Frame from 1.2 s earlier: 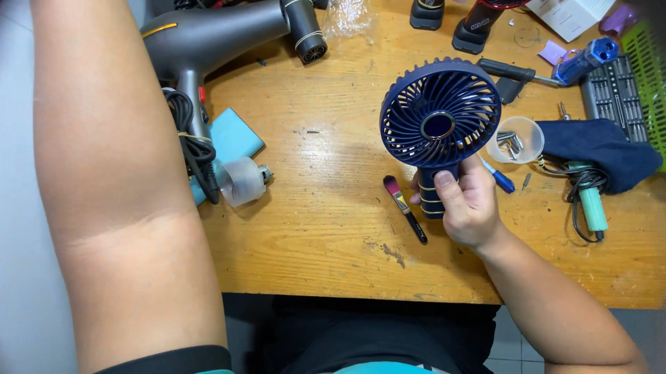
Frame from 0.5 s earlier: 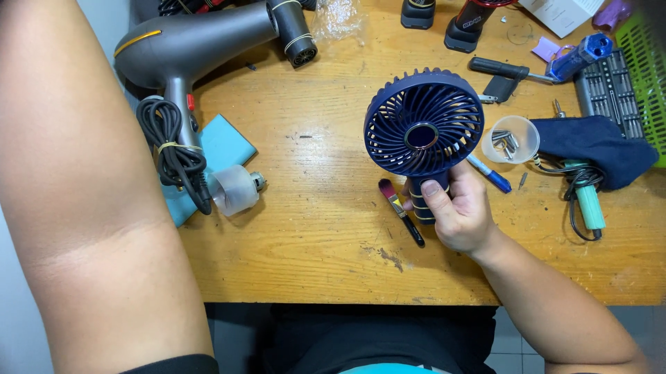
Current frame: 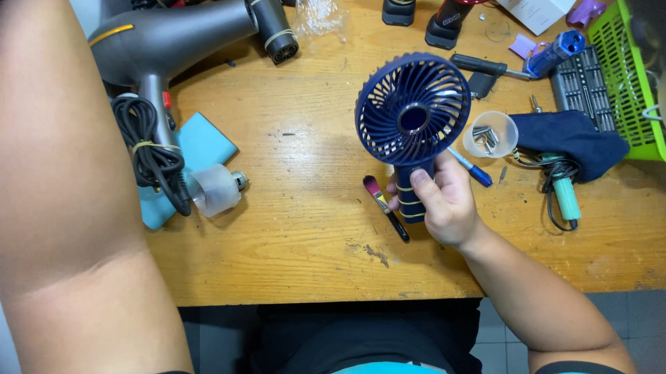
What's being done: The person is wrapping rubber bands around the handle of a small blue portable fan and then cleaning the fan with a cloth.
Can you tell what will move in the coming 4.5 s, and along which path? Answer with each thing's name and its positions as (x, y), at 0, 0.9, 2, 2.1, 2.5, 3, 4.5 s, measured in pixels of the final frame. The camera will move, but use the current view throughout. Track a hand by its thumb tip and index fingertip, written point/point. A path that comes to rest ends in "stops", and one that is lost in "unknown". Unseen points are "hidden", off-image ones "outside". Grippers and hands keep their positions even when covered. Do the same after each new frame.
small blue portable fan: (413, 125) (393, 149) (352, 105) (354, 106) (365, 123) (369, 131) (388, 139)
dark blue cloth: (571, 140) (571, 140) (571, 140) (571, 134) (584, 149) (478, 125) (453, 138)
left hand: (265, 16)/outside (387, 179)/(378, 110) (342, 150)/(356, 145) (338, 148)/(358, 144) (345, 166)/(362, 152) (349, 180)/(361, 154) (358, 181)/(376, 174)
right hand: (415, 168)/(401, 168) (383, 187)/(385, 167) (561, 150)/(570, 127) (564, 146)/(570, 133) outside/(645, 97) (542, 101)/(510, 103) (440, 173)/(430, 150)

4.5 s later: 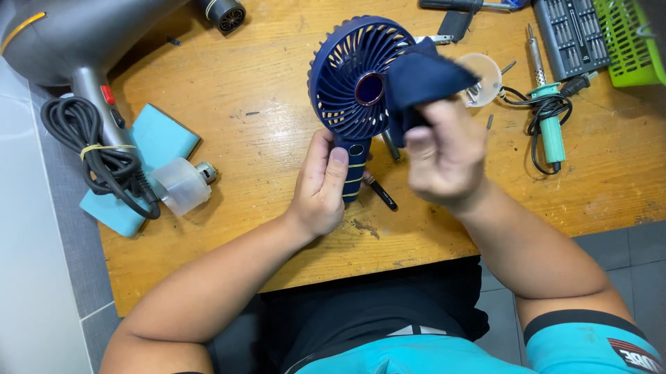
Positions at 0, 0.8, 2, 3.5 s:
small blue portable fan: (360, 99) (380, 96) (375, 82) (354, 78)
dark blue cloth: (421, 83) (385, 91) (352, 102) (367, 88)
left hand: (333, 151)/(353, 140) (353, 154)/(360, 130) (341, 144)/(353, 135) (328, 142)/(339, 123)
right hand: (417, 128)/(405, 104) (359, 155)/(363, 107) (333, 205)/(338, 125) (351, 184)/(361, 100)

